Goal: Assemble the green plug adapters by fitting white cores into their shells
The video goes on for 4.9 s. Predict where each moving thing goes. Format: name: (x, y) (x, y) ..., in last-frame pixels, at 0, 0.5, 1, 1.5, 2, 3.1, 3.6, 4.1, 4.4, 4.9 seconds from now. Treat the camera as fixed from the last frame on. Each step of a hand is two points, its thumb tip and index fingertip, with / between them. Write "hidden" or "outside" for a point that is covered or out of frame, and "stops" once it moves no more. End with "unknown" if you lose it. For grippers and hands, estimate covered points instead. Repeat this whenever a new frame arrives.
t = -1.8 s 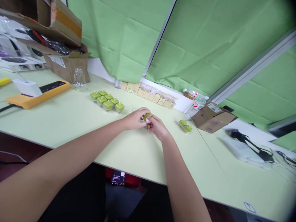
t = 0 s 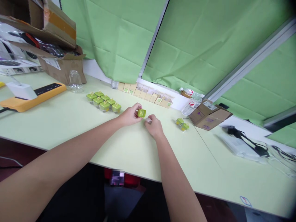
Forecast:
left hand: (142, 119)/(142, 111) (144, 120)/(147, 114) (143, 120)/(147, 114) (143, 121)/(147, 114) (144, 120)/(145, 113) (143, 120)/(143, 113) (141, 120)/(147, 111) (142, 120)/(147, 112) (142, 121)/(147, 113) (140, 121)/(145, 114)
right hand: (146, 122)/(148, 118) (145, 115)/(144, 115) (146, 116)/(145, 116) (147, 117)/(145, 117) (146, 116)/(145, 116) (149, 115)/(150, 115) (149, 115)/(147, 113) (151, 113)/(150, 113) (150, 114)/(151, 115) (148, 113)/(149, 113)

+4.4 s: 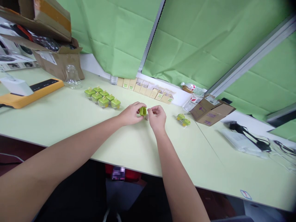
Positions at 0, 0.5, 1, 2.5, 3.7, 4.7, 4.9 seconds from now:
left hand: (142, 116)/(147, 109) (140, 117)/(144, 109) (141, 115)/(147, 107) (138, 116)/(148, 111) (140, 114)/(149, 107) (142, 111)/(147, 109) (144, 111)/(144, 111)
right hand: (150, 109)/(151, 110) (148, 108)/(149, 108) (146, 109)/(148, 109) (144, 115)/(140, 117) (144, 110)/(142, 109) (146, 108)/(147, 108) (146, 108)/(147, 108)

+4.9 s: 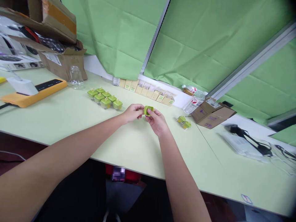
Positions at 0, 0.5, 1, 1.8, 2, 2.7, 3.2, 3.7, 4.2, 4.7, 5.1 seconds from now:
green adapter shell: (148, 110) (147, 111) (146, 110) (142, 106) (142, 106) (142, 106) (142, 108) (143, 106) (142, 108) (142, 106) (143, 115)
white adapter core: hidden hidden hidden (149, 110) (147, 109) (145, 108) (146, 110) (146, 108) (146, 109) (145, 108) (146, 116)
left hand: (146, 112)/(145, 112) (144, 110)/(143, 111) (147, 107)/(146, 107) (142, 101)/(141, 104) (142, 101)/(142, 104) (143, 103)/(142, 105) (143, 104)/(142, 107) (144, 103)/(143, 106) (144, 106)/(145, 106) (145, 106)/(145, 106) (147, 110)/(145, 111)
right hand: (148, 110)/(148, 110) (146, 111)/(147, 109) (148, 109)/(151, 107) (148, 111)/(152, 108) (147, 110)/(150, 107) (143, 112)/(147, 106) (144, 113)/(147, 107) (143, 111)/(151, 104) (147, 110)/(146, 108) (151, 109)/(148, 108) (144, 111)/(144, 109)

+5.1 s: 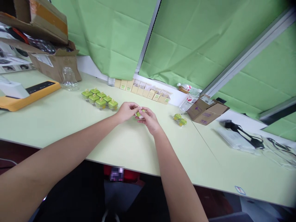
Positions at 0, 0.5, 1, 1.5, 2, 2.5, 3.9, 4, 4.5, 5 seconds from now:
green adapter shell: (139, 114) (142, 117) (144, 111) (141, 110) stops
left hand: (142, 109)/(141, 110) (142, 109)/(141, 110) (135, 107)/(136, 101) (139, 119)/(140, 112) (141, 118)/(145, 108) (142, 117)/(144, 110) (143, 115)/(144, 108) (143, 115)/(144, 108) (144, 112)/(145, 106) (144, 112)/(145, 107)
right hand: (139, 110)/(139, 108) (141, 114)/(142, 113) (145, 108)/(145, 108) (144, 108)/(143, 108) (143, 109)/(141, 108) (143, 108)/(142, 107) (142, 109)/(143, 109) stops

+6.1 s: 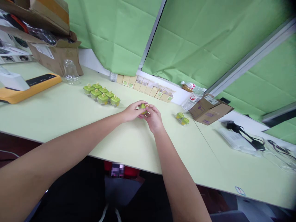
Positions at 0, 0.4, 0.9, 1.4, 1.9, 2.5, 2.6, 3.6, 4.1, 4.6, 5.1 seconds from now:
green adapter shell: (143, 107) (143, 106) (143, 107) (143, 106) (143, 107) (143, 106) (143, 106) (143, 106) (153, 106) (141, 109) (117, 102)
clear plastic adapter cover: (138, 108) (138, 108) (138, 108) (138, 108) (138, 109) (139, 108) (138, 108) (138, 108) (151, 110) (139, 112) (115, 106)
left hand: (148, 110)/(148, 104) (147, 110)/(148, 104) (147, 110)/(148, 105) (146, 110)/(148, 105) (147, 110)/(148, 105) (147, 110)/(148, 105) (147, 110)/(148, 105) (147, 109)/(148, 105) (138, 98)/(139, 95) (143, 114)/(148, 107) (117, 110)/(113, 106)
right hand: (146, 108)/(147, 106) (146, 108)/(146, 106) (146, 108)/(146, 106) (146, 108)/(146, 106) (146, 108)/(146, 106) (146, 108)/(146, 107) (146, 108)/(146, 107) (146, 107)/(147, 106) (155, 104)/(156, 105) (144, 107)/(143, 108) (145, 108)/(144, 107)

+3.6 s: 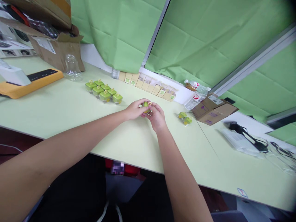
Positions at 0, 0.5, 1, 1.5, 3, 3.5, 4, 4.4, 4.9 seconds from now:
green adapter shell: (146, 104) (156, 104) (143, 107) (119, 99) (112, 100) stops
clear plastic adapter cover: (141, 106) (154, 108) (141, 110) (117, 103) (111, 104) stops
green adapter with clear cover: (187, 121) (187, 121) (187, 121) (187, 121) (172, 112) (164, 110) (166, 114) (164, 113) (163, 113)
left hand: (150, 108)/(151, 103) (141, 95)/(142, 93) (146, 112)/(151, 106) (119, 107)/(115, 103) (141, 110)/(146, 110) (140, 112)/(145, 111) (141, 112)/(146, 112) stops
right hand: (149, 105)/(150, 105) (159, 103)/(160, 104) (147, 105)/(146, 106) (148, 106)/(147, 106) (178, 107)/(177, 108) (169, 105)/(168, 107) (169, 108)/(168, 110) (167, 108)/(166, 109) (166, 107)/(165, 109)

